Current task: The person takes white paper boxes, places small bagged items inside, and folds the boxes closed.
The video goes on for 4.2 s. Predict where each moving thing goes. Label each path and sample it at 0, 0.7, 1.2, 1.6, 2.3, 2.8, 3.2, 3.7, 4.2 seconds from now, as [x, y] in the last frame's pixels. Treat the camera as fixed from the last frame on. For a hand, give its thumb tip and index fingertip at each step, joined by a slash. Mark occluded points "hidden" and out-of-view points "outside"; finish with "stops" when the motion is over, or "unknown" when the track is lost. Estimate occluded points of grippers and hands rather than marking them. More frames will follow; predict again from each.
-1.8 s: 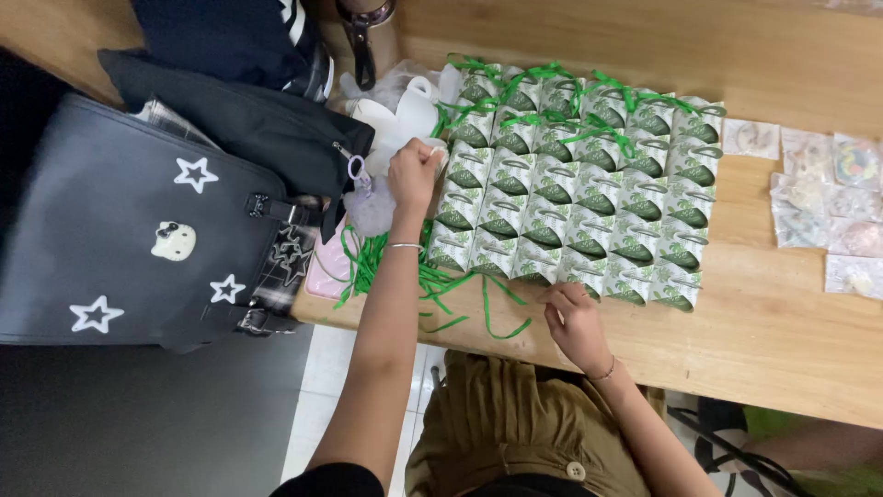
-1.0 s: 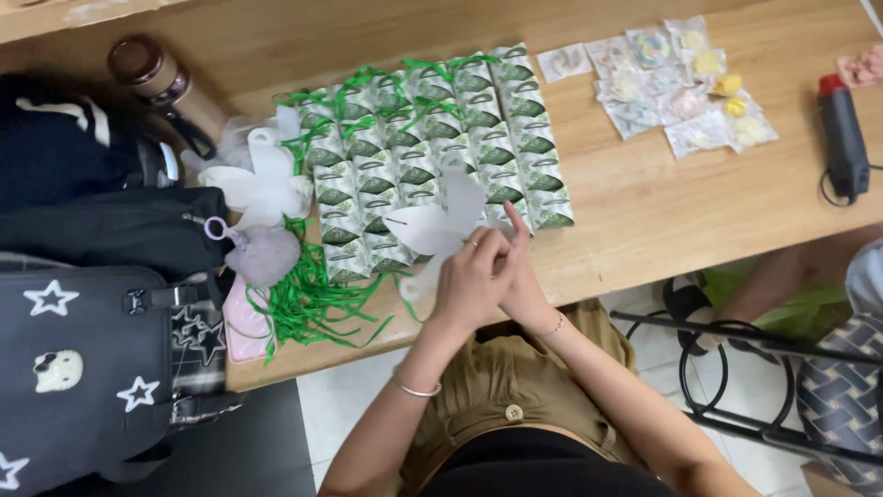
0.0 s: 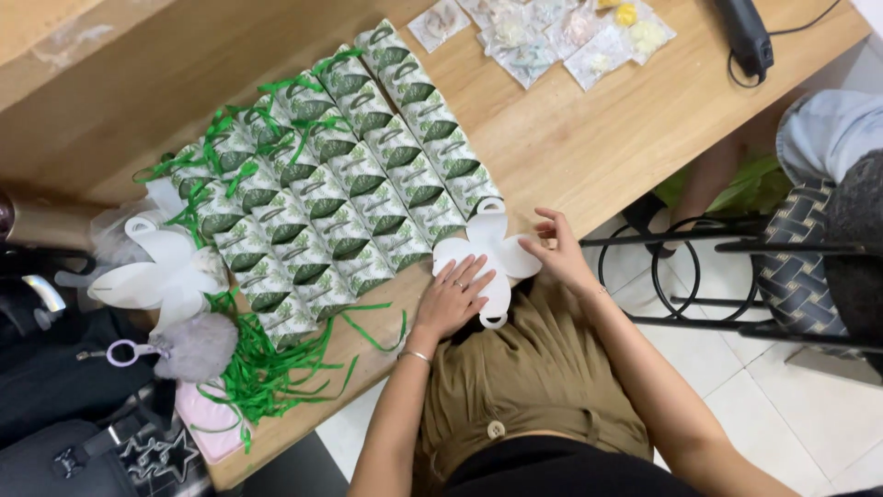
white petal-fold paper box with green leaf print: [487, 260] [488, 258] [471, 264] [472, 271] [481, 246] [485, 262] [485, 267] [489, 275] [490, 287]
small clear bag with brownish item: [439, 23] [439, 23] hidden hidden [505, 145] [489, 257] [490, 261] [487, 269] [487, 277]
left hand: [487, 299]/[494, 270] [481, 287]/[492, 265] [474, 286]/[486, 263] [477, 291]/[489, 267] [476, 288]/[479, 254] [461, 305]/[470, 289] [473, 310]/[485, 295] [482, 311]/[482, 300] [490, 312]/[486, 296]
right hand: [524, 243]/[538, 210] [478, 59]/[479, 61] [481, 8]/[471, 5] [469, 9]/outside [522, 140]/[517, 132] [490, 257]/[495, 247] [490, 268]/[511, 240] [499, 241]/[511, 210] [502, 262]/[501, 249]

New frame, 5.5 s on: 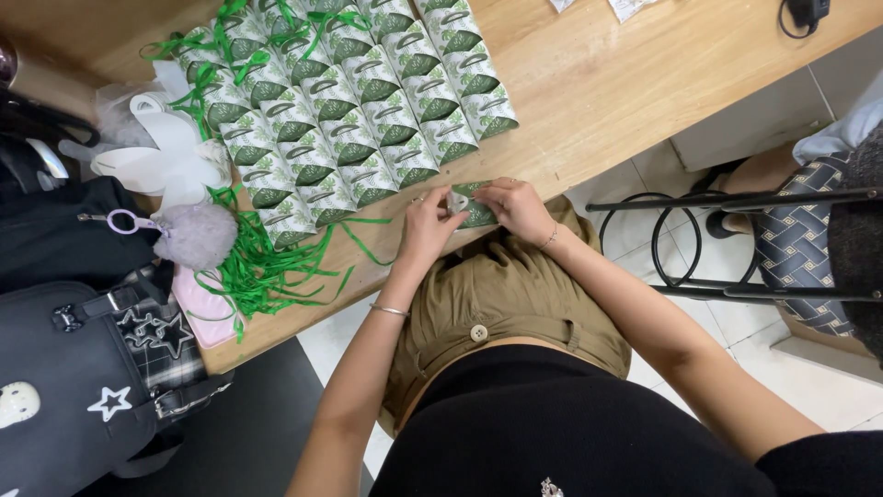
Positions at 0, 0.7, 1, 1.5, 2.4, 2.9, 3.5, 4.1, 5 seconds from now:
white petal-fold paper box with green leaf print: [472, 206] [483, 206] [485, 205] [489, 204] [485, 204] [477, 205] [490, 207] [499, 202] [505, 159]
left hand: [466, 215]/[449, 190] [481, 211]/[479, 198] [483, 207]/[476, 202] [484, 208]/[477, 200] [482, 210]/[476, 198] [481, 231]/[455, 191] [485, 207]/[481, 211] [479, 216]/[464, 211] [277, 209]/[263, 205]
right hand: [482, 201]/[477, 195] [499, 202]/[493, 192] [499, 207]/[493, 196] [542, 171]/[539, 163] [491, 210]/[487, 198] [485, 211]/[478, 206] [492, 212]/[493, 208] [508, 200]/[504, 195] [497, 165]/[492, 156]

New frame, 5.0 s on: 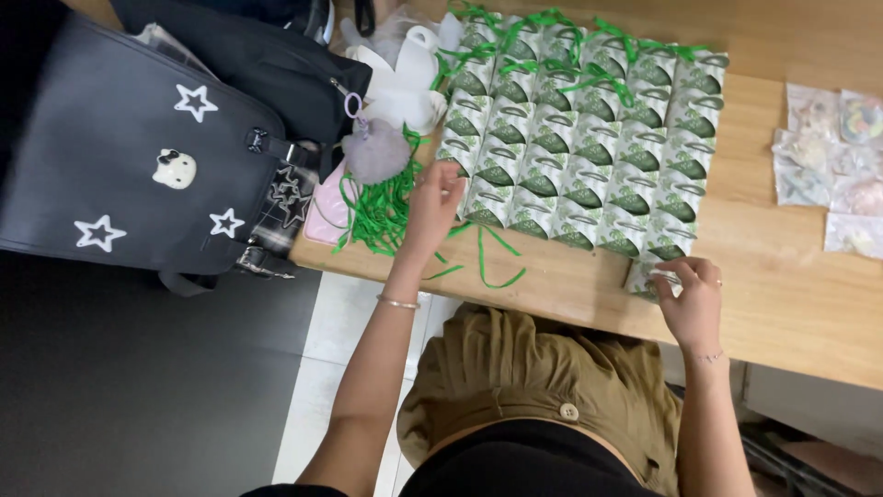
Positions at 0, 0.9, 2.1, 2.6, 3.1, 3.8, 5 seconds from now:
white petal-fold paper box with green leaf print: [654, 276] [695, 265] stops
white petal-fold paper box with green leaf print: [400, 90] [412, 65] [658, 299] [626, 268] [581, 276] [584, 274] [686, 252]
small clear bag with cream item: [803, 150] [803, 150] [803, 150] [803, 150] [803, 150] hidden [744, 260]
left hand: [463, 181]/[455, 170] [437, 88]/[436, 96] [637, 290]/[633, 261] [604, 266]/[600, 261] [564, 277]/[560, 271] [572, 277]/[565, 271] [637, 253]/[643, 251]
right hand: [655, 278]/[658, 269] [602, 263]/[599, 256] [661, 298]/[666, 283] [806, 230]/[808, 230] [795, 155]/[834, 166] [778, 168]/[848, 154] [737, 280]/[736, 238]

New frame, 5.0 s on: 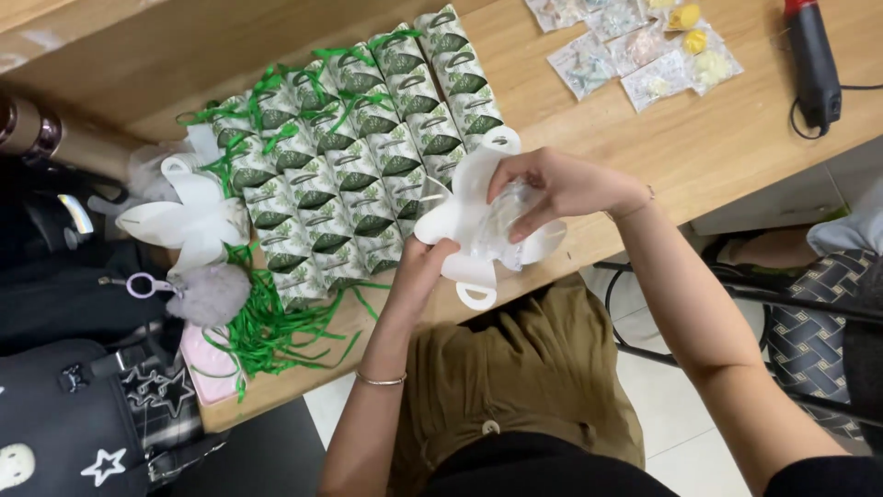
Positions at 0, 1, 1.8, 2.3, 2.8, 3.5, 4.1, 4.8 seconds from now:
white petal-fold paper box with green leaf print: [483, 224] [483, 277] [492, 269] [496, 279] [502, 280] [504, 280] [505, 271] [489, 248]
small clear bag with cream item: [510, 218] [480, 269] hidden hidden hidden hidden hidden hidden
left hand: [454, 244]/[461, 236] [479, 268]/[471, 256] [474, 267]/[473, 251] [485, 272]/[483, 251] [482, 294]/[472, 244] [496, 276]/[504, 262] [493, 275]/[489, 269] [472, 265]/[473, 263]
right hand: [515, 239]/[495, 201] [499, 254]/[493, 241] [489, 308]/[494, 276] [506, 283]/[508, 268] [518, 272]/[527, 269] [522, 273]/[526, 266] [515, 283]/[513, 274] [511, 262]/[511, 248]

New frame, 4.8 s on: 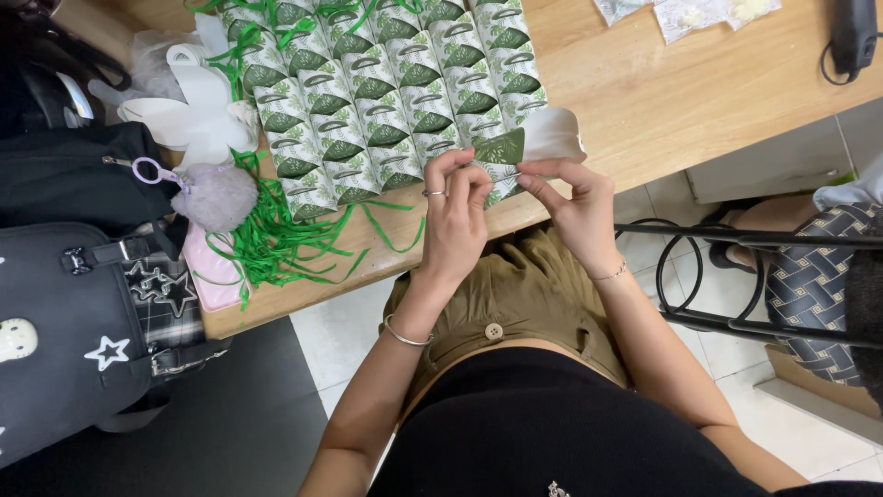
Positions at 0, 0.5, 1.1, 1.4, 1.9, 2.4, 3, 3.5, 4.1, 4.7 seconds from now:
white petal-fold paper box with green leaf print: [502, 166] [507, 180] [504, 178] [498, 176] [504, 195] [474, 212] [497, 177] [495, 176] [502, 178] [502, 178]
left hand: [483, 183]/[485, 179] [502, 195]/[468, 150] [492, 191]/[464, 142] [501, 199]/[460, 137] [510, 221]/[459, 142] [446, 214]/[445, 203] [445, 241]/[435, 226] [379, 222]/[364, 205] [251, 118]/[236, 119] [238, 117]/[239, 127]
right hand: [523, 181]/[524, 167] [540, 178]/[542, 165] [538, 196]/[548, 132] [517, 210]/[525, 150] [507, 210]/[499, 194] [487, 222]/[480, 207] [500, 184]/[492, 173] [486, 193]/[480, 183] [455, 214]/[448, 207] [448, 229]/[440, 224]

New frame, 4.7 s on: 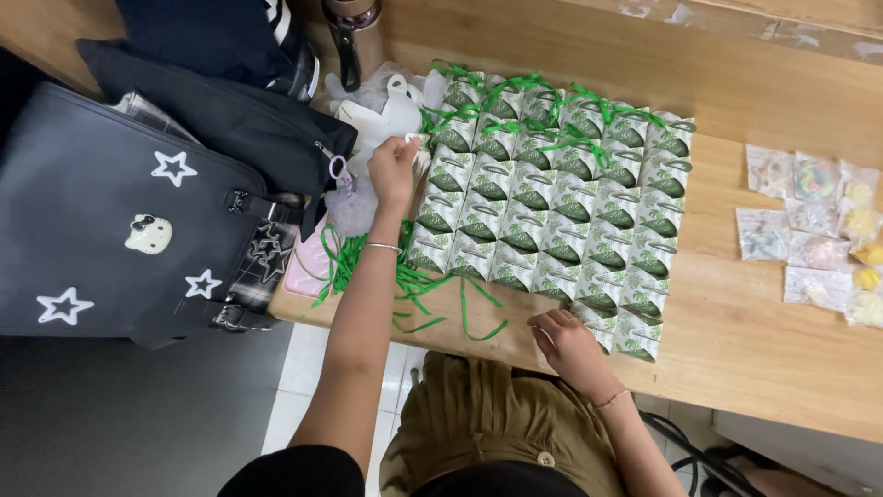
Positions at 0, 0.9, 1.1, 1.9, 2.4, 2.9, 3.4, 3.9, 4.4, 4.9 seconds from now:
white petal-fold paper box with green leaf print: [386, 124] [685, 331] [700, 361] [596, 288] [571, 297] [593, 299] [616, 298] [668, 314] [679, 336] [674, 344]
small clear bag with pale blue item: [763, 233] [763, 233] [763, 233] [763, 233] [763, 233] [761, 213] [776, 237] [829, 320] [728, 366] [705, 375]
left hand: [417, 142]/[410, 148] [617, 388]/[625, 346] [608, 320]/[594, 259] [559, 288]/[557, 294] [540, 299]/[539, 301] [560, 299]/[557, 305] [577, 297]/[575, 298] [618, 318]/[621, 294] [603, 329]/[612, 307] [595, 345]/[615, 318]
right hand: [537, 335]/[532, 326] [684, 327]/[691, 316] [687, 346]/[705, 327] [779, 249]/[789, 238] [738, 230]/[756, 183] [736, 238]/[753, 204] [752, 251]/[765, 257] [792, 314]/[792, 311] [675, 371]/[677, 359] [648, 377]/[656, 371]

